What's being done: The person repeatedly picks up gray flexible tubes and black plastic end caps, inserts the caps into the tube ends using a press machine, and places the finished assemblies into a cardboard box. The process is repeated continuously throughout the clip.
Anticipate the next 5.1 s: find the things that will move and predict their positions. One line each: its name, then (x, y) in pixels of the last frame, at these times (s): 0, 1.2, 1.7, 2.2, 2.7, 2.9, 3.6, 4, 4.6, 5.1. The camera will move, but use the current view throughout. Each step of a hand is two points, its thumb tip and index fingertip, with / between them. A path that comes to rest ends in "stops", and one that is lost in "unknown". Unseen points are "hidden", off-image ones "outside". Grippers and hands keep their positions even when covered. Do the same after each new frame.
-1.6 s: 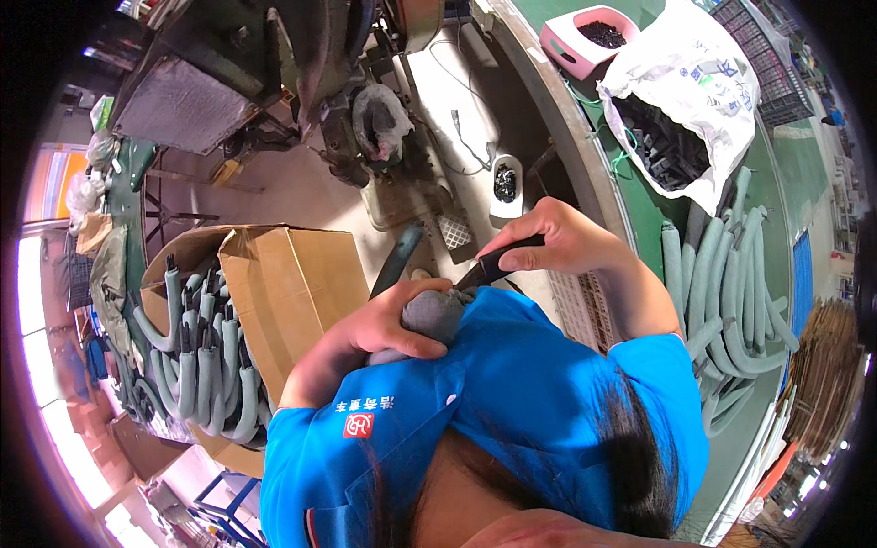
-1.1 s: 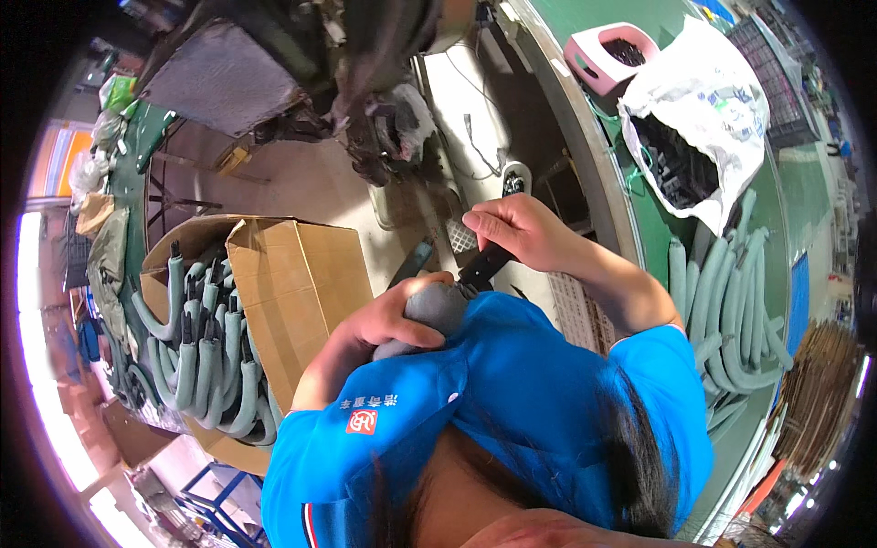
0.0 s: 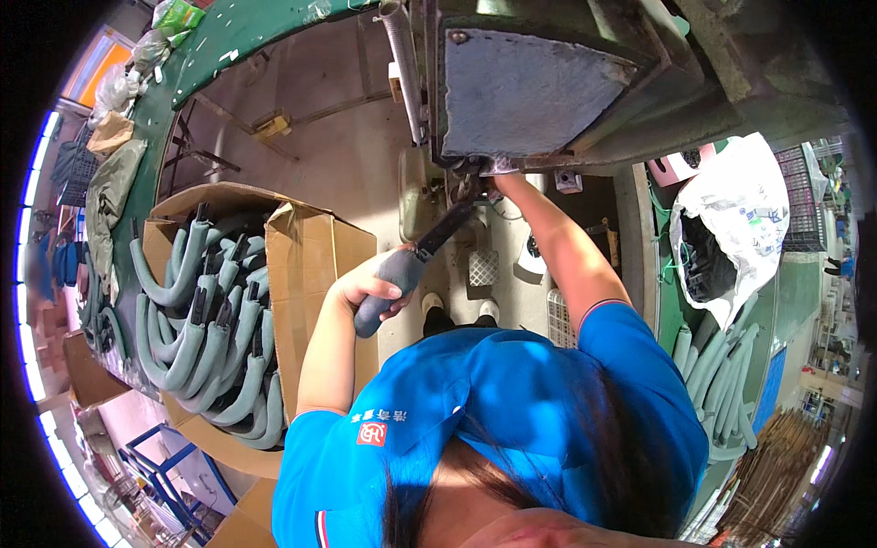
gray curved foam tube: (386, 288) (392, 298) (403, 245) (405, 243) (381, 256) (381, 247) (378, 273) (413, 291) (499, 325) (525, 337)
black plastic end cap: (448, 226) (450, 224) (473, 181) (475, 183) (479, 171) (479, 174) (470, 210) (492, 216) (575, 281) (591, 282)
left hand: (393, 295)/(425, 258) (393, 301)/(427, 256) (426, 238)/(453, 205) (430, 218)/(455, 205) (428, 203)/(443, 213) (424, 205)/(440, 216) (393, 255)/(434, 248) (402, 282)/(451, 277) (498, 339)/(538, 285) (532, 352)/(556, 293)
right hand: (479, 141)/(483, 142) (481, 161)/(488, 182) (481, 154)/(478, 139) (484, 142)/(484, 126) (492, 141)/(492, 141) (494, 149)/(496, 146) (510, 186)/(499, 199) (446, 297)/(464, 265) (534, 333)/(542, 314) (545, 349)/(569, 321)

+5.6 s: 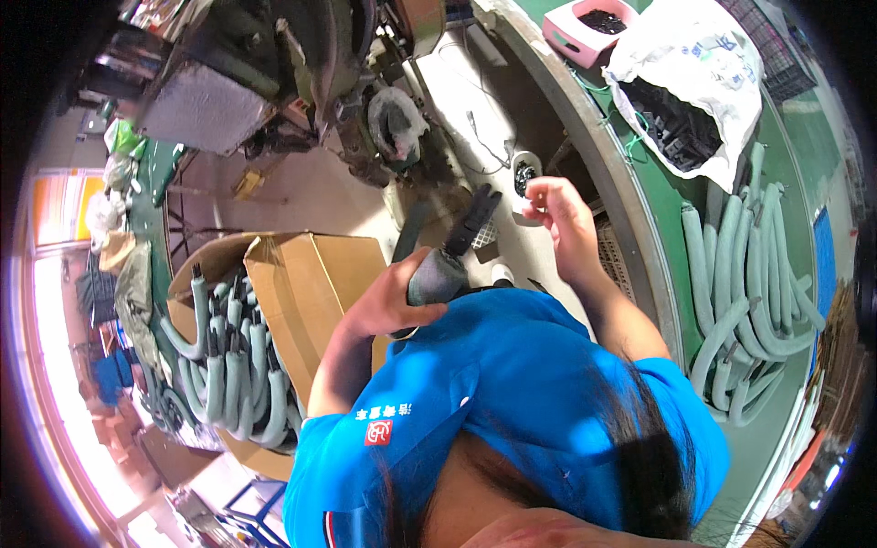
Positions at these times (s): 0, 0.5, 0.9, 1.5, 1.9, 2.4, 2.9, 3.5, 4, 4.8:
gray curved foam tube: (430, 284) (426, 312) (179, 411) (202, 295) hidden hidden hidden hidden hidden hidden
black plastic end cap: (473, 221) (466, 291) (246, 292) hidden hidden hidden hidden hidden hidden hidden
gray curved foam tube: (710, 349) (710, 349) (710, 349) (710, 349) (710, 349) (710, 349) (684, 385) (452, 227) (430, 268) (425, 305)
black plastic end cap: hidden hidden hidden hidden hidden hidden hidden hidden (643, 108) (497, 263)
left hand: (443, 315)/(446, 268) (437, 338)/(438, 311) (249, 363)/(231, 333) (216, 307)/(202, 296) (345, 246)/(349, 224) (470, 254)/(482, 236) (457, 268)/(467, 247) (467, 253)/(450, 213) (436, 286)/(428, 250) (428, 323)/(423, 296)
right hand: (549, 199)/(520, 199) (445, 255)/(432, 274) (453, 193)/(442, 213) (606, 220)/(606, 220) (689, 299)/(704, 287) (703, 281)/(723, 268) (678, 357)/(697, 359) (615, 150)/(612, 149) (632, 119)/(638, 123) (496, 260)/(486, 263)

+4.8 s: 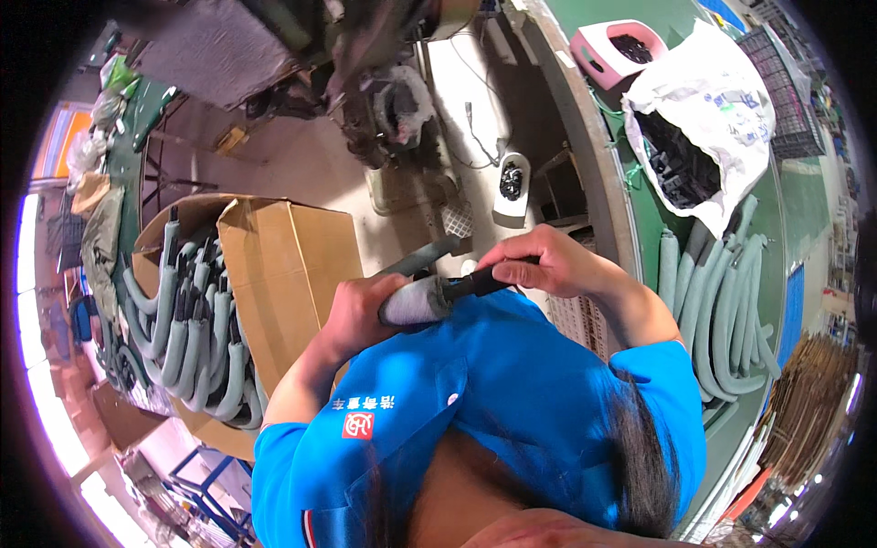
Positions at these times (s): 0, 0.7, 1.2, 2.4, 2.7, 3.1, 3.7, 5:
gray curved foam tube: (408, 304) (367, 260) (335, 263) (319, 260) (316, 257) (330, 198) (327, 155) (313, 177)
black plastic end cap: (496, 277) (400, 219) (368, 218) (348, 208) (345, 202) (374, 150) (372, 115) (384, 115)
left hand: (409, 323)/(408, 295) (364, 278)/(351, 255) (333, 281)/(321, 257) (323, 279)/(309, 261) (320, 277)/(306, 260) (330, 221)/(319, 195) (324, 176)/(317, 145) (330, 175)/(332, 143)
right hand: (497, 275)/(483, 274) (384, 192)/(387, 218) (405, 95)/(411, 94) (364, 110)/(366, 112) (353, 117)/(358, 120) (395, 81)/(408, 74) (364, 57)/(366, 61) (388, 65)/(383, 69)

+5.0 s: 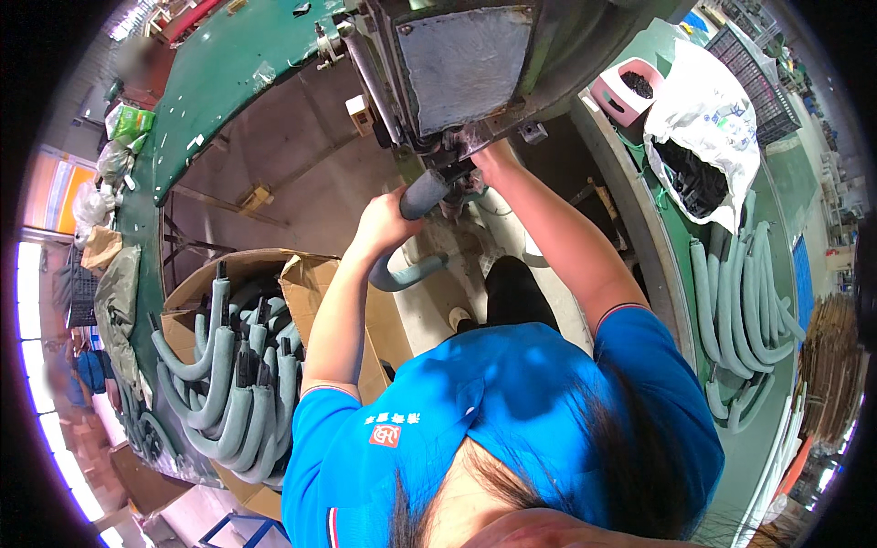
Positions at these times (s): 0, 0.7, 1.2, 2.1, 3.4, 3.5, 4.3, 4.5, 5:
gray curved foam tube: (397, 226) (382, 235) (359, 315) (400, 312) (560, 312) (563, 315) (594, 291) (596, 292) (603, 310)
black plastic end cap: (463, 164) (474, 169) (420, 253) (455, 266) (396, 237) (384, 240) (480, 218) (503, 213) (557, 203)
black plastic end cap: hidden hidden hidden hidden (682, 192) (682, 192) (615, 295) (618, 300) (644, 287)
left hand: (418, 223)/(412, 193) (415, 228)/(412, 194) (378, 318)/(372, 295) (421, 319)/(409, 301) (473, 306)/(454, 272) (457, 306)/(439, 273) (472, 266)/(452, 250) (625, 279)/(588, 185) (634, 313)/(636, 254)
right hand: (461, 117)/(451, 121) (529, 168)/(520, 166) (453, 156)/(446, 134) (526, 201)/(518, 202) (681, 203)/(683, 192) (681, 205)/(683, 195) (609, 326)/(583, 301) (603, 335)/(583, 309) (594, 351)/(574, 329)

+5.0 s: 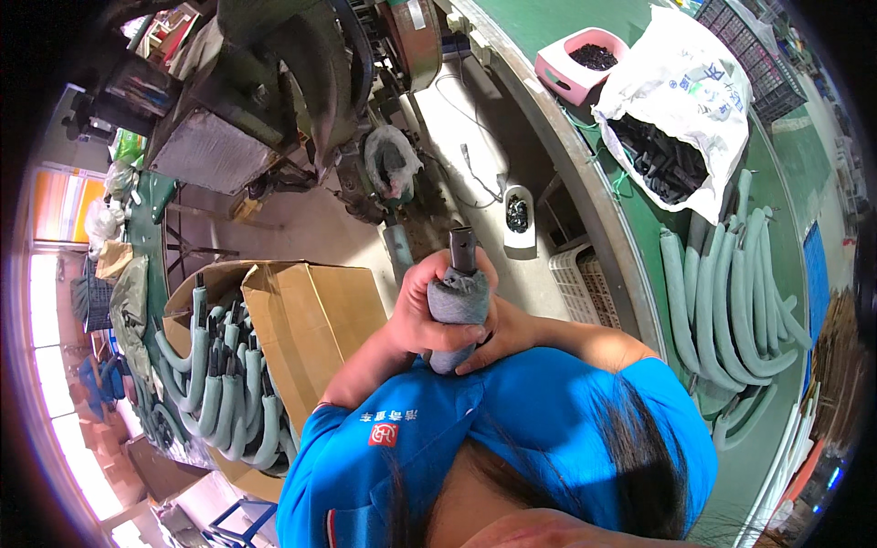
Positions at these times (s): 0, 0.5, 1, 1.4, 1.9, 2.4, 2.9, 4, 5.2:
gray curved foam tube: (454, 326) (443, 315) (398, 346) (426, 311) (380, 346) (421, 335) (436, 349) (311, 237) (322, 241)
black plastic end cap: (391, 216) (382, 222) (282, 264) (318, 252) (366, 264) (410, 275) (409, 295) hidden hidden
black plastic end cap: (512, 301) (529, 286) (499, 302) (541, 227) (499, 274) (493, 291) (468, 321) (353, 180) (387, 170)
left hand: (475, 334)/(473, 266) (474, 322)/(454, 262) (488, 324)/(459, 263) (469, 305)/(443, 276) (391, 337)/(406, 253) (442, 352)/(441, 321) (456, 367)/(452, 346) (315, 254)/(303, 239) (326, 255)/(319, 239)
right hand: (460, 368)/(442, 341) (476, 310)/(479, 245) (467, 315)/(481, 271) (505, 246)/(497, 219) (494, 263)/(470, 246) (490, 302)/(490, 284) (459, 307)/(479, 305) (352, 150)/(368, 147) (381, 155)/(394, 156)

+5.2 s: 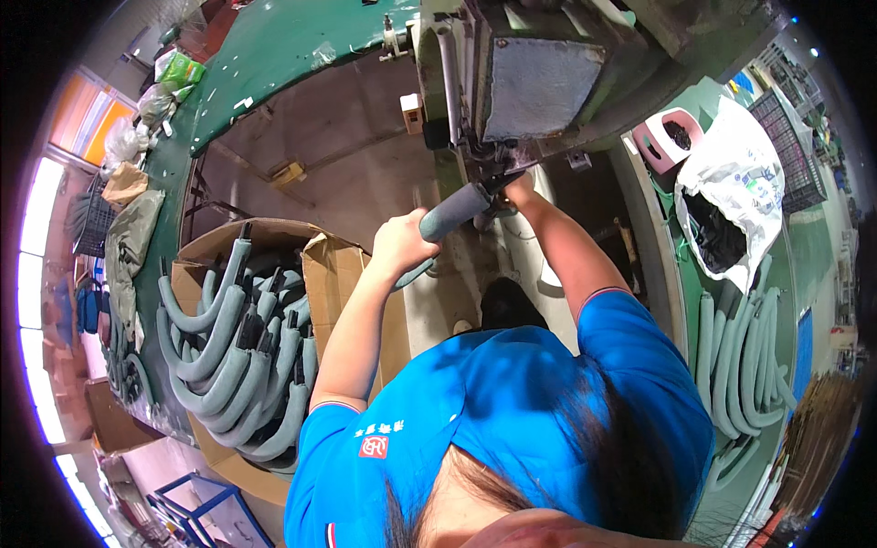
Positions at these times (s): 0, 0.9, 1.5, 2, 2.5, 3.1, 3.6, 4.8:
gray curved foam tube: (432, 229) (373, 295) (358, 324) (134, 426) (221, 303) hidden hidden hidden
black plastic end cap: hidden (422, 227) (384, 257) hidden hidden hidden hidden hidden
black plastic end cap: (504, 179) (519, 267) (527, 270) (153, 262) (245, 199) hidden hidden hidden
gray curved foam tube: hidden hidden hidden hidden hidden (721, 371) (731, 375) (758, 376)
left hand: (434, 244)/(427, 226) (412, 304)/(432, 289) (411, 322)/(436, 311) (150, 394)/(128, 394) (244, 296)/(221, 274) outside (663, 544)/outside (635, 351)/(663, 327)
right hand: (490, 164)/(495, 168) (495, 173)/(493, 176) (498, 168)/(492, 171) (517, 178)/(512, 176) (592, 223)/(584, 219) (681, 303)/(689, 299) (721, 359)/(735, 367) (770, 369)/(773, 364)

